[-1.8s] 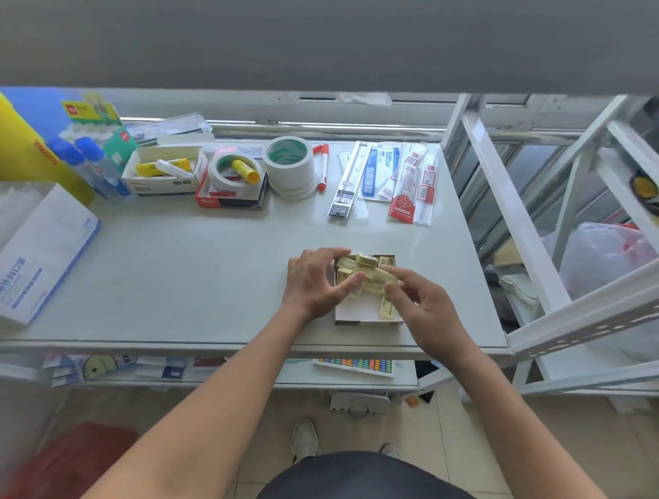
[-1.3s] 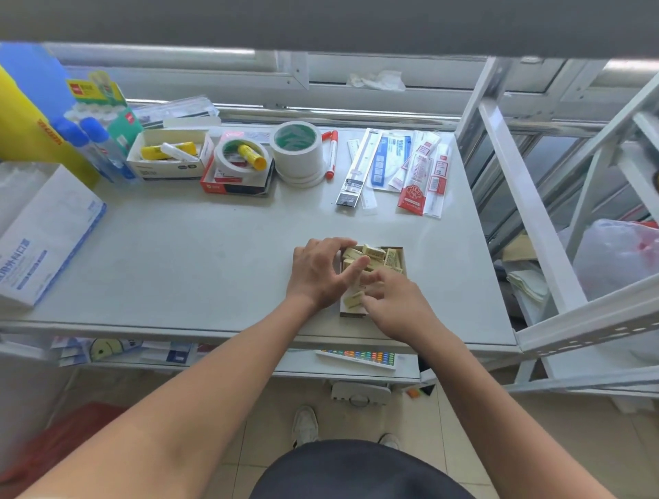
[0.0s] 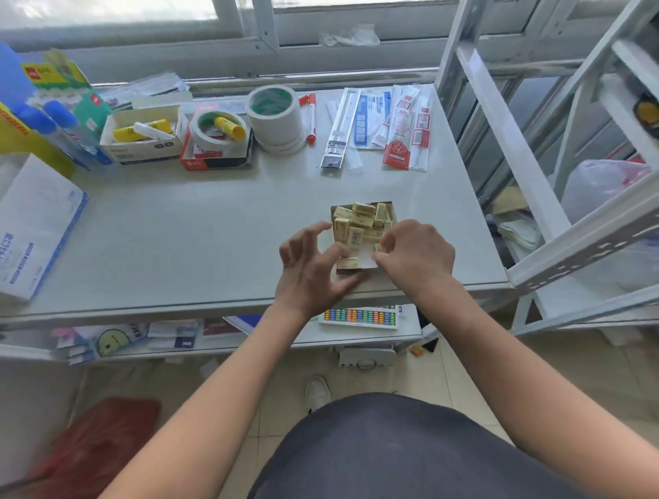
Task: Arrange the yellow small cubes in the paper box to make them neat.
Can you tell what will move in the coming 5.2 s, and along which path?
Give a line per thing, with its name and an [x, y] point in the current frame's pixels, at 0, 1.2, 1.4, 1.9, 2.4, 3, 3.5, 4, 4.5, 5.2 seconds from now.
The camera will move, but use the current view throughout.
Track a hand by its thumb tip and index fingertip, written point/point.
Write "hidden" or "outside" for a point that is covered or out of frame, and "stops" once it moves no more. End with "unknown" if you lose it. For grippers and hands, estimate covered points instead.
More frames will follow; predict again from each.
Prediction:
small yellow eraser block: [355, 237] [355, 237] [355, 237] [355, 237] [355, 237] [355, 237] [361, 248] [345, 257] [342, 259] [345, 263]
left hand: [366, 275]/[344, 259] [368, 274]/[347, 258] [367, 274]/[345, 258] [368, 275]/[351, 259] [365, 276]/[349, 258] [365, 277]/[349, 258] [366, 275]/[351, 258] [368, 277]/[340, 236] [366, 276]/[339, 245] [366, 279]/[343, 256]
right hand: [379, 249]/[381, 248] [373, 246]/[370, 243] [373, 242]/[373, 232] [372, 243]/[377, 234] [387, 266]/[386, 250] [385, 262]/[380, 259] [351, 258]/[364, 241] [344, 248]/[348, 261] [336, 244]/[348, 261] [371, 244]/[385, 242]

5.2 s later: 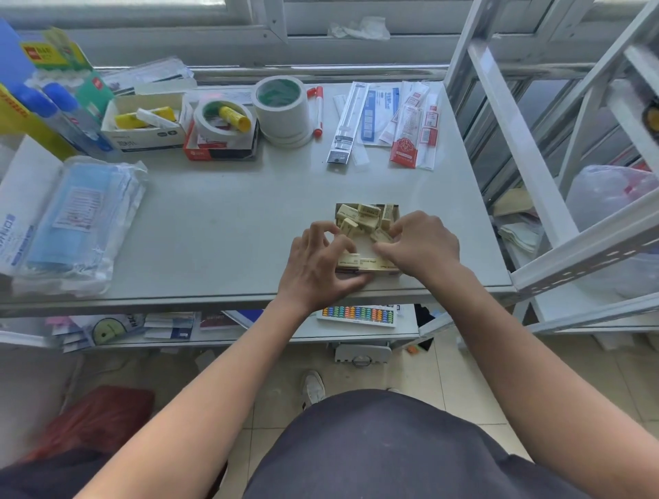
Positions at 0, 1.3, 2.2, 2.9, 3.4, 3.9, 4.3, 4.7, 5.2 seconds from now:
small yellow eraser block: [380, 236] [368, 262] stops
small yellow eraser block: hidden [392, 244] [390, 263] stops
small yellow eraser block: hidden [387, 215] [387, 215] [374, 224] [350, 246] [344, 247] [343, 247] [348, 247] [348, 247]
small yellow eraser block: hidden [367, 212] [367, 212] [367, 212] [367, 212] [367, 212] [367, 212] [367, 213] [367, 246]
left hand: [370, 277]/[347, 253] [369, 275]/[352, 254] [370, 275]/[353, 254] [370, 277]/[347, 223] [368, 278]/[344, 225] [370, 276]/[337, 232] [370, 276]/[343, 228] [368, 278]/[345, 238] [369, 277]/[344, 240]
right hand: [376, 242]/[390, 241] [390, 244]/[384, 236] [395, 252]/[387, 247] [385, 225]/[380, 221] [345, 243]/[347, 241] [342, 222]/[349, 220] [348, 234]/[349, 239] [364, 221]/[369, 205] [374, 237]/[365, 239]

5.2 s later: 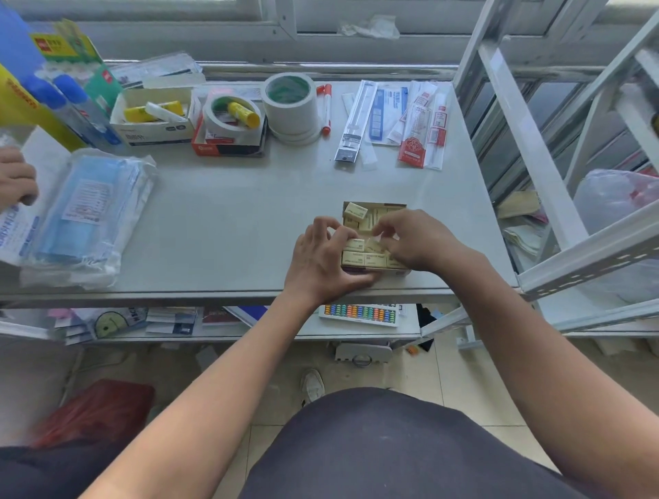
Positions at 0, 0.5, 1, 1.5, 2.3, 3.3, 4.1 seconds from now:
small yellow eraser block: [356, 212] [356, 212] [356, 212] [356, 212] [395, 245] stops
right hand: [382, 236]/[373, 237] [359, 227]/[369, 219] [366, 232]/[380, 217] [379, 246]/[373, 241] [391, 249]/[393, 241] [385, 240]/[387, 241] [388, 228]/[397, 231]

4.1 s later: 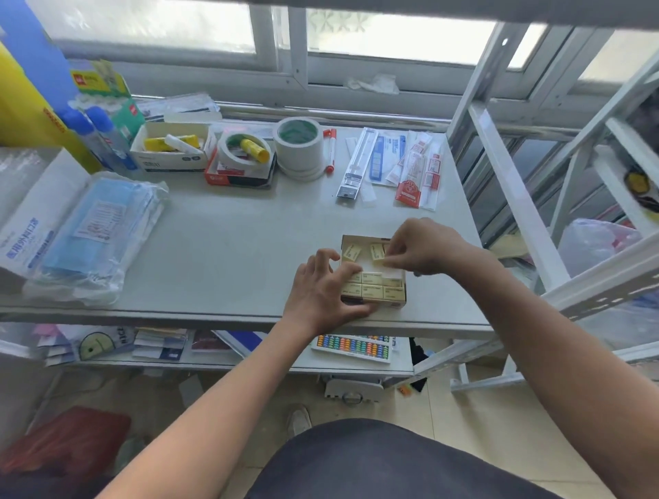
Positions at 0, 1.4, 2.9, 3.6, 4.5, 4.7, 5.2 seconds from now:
small yellow eraser block: [378, 252] [378, 252] [387, 266] stops
small yellow eraser block: [352, 252] [352, 252] [352, 252] [368, 234] hidden hidden hidden
left hand: [372, 307]/[355, 269] [373, 308]/[355, 269] [374, 309]/[351, 253] [374, 307]/[347, 269] [376, 306]/[345, 276] [376, 305]/[350, 274] [378, 308]/[328, 244]
right hand: [384, 262]/[392, 265] [386, 276]/[382, 274] [377, 259]/[388, 266] [361, 233]/[363, 227] [372, 261]/[376, 260] [373, 258]/[380, 259] [369, 309]/[406, 245]

